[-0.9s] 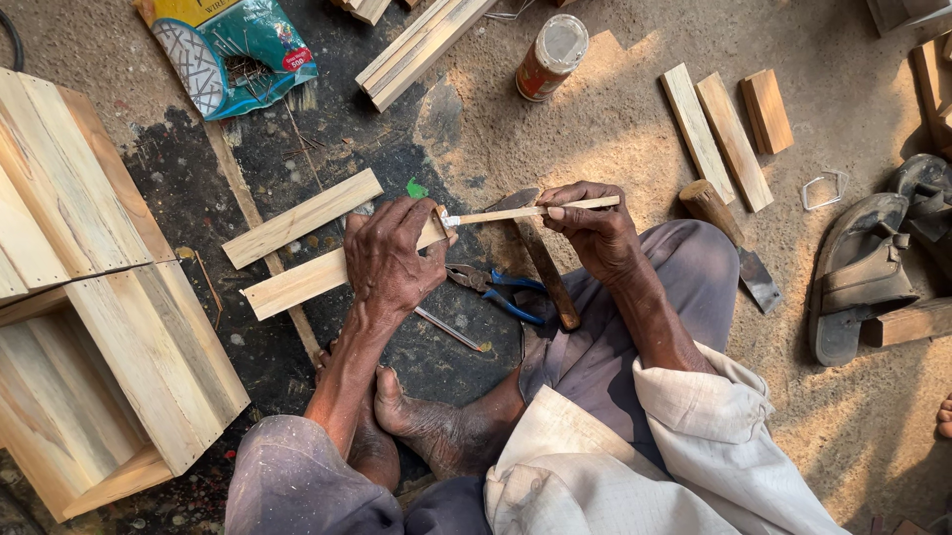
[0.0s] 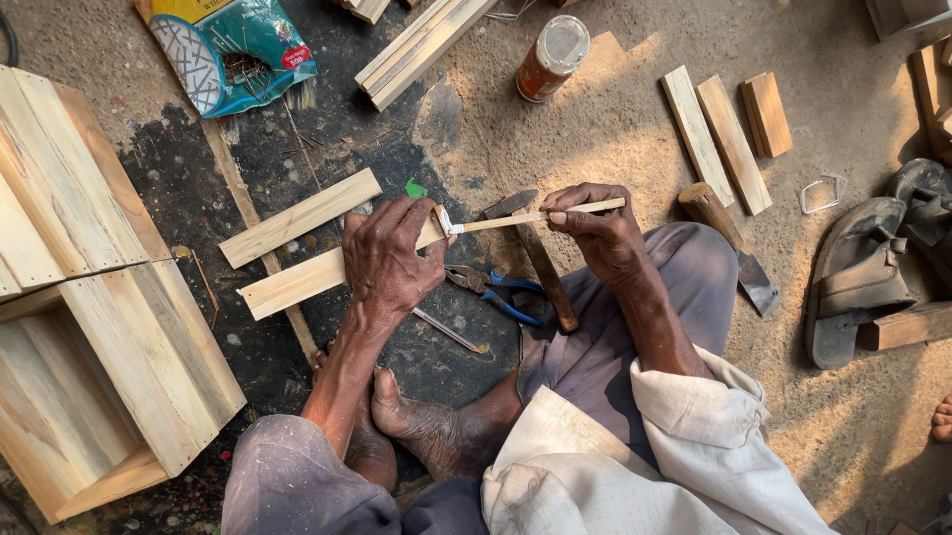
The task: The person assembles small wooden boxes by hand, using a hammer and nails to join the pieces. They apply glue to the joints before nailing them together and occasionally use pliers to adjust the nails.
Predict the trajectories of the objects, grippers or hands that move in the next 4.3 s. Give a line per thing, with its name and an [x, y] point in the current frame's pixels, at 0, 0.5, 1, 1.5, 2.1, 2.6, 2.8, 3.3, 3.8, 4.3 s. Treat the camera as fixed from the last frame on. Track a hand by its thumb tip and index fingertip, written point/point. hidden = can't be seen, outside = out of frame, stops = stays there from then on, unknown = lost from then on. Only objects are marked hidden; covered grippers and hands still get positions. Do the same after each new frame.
thin wooden glue stick: [537, 215] [521, 208] [527, 200] [524, 191] [521, 196] [588, 52] [574, 49] [574, 48] [557, 47] [557, 47]
left hand: [444, 242]/[428, 204] [441, 242]/[429, 207] [443, 242]/[427, 205] [438, 244]/[425, 208] [438, 243]/[424, 210] [427, 252]/[419, 213] stops
right hand: [562, 214]/[558, 204] [548, 188]/[548, 193] [558, 178]/[560, 186] [553, 172]/[555, 180] [552, 175]/[556, 182] [630, 58]/[611, 62] [616, 59]/[598, 66] [615, 81]/[611, 65] [600, 107]/[597, 92] [435, 250]/[412, 208]

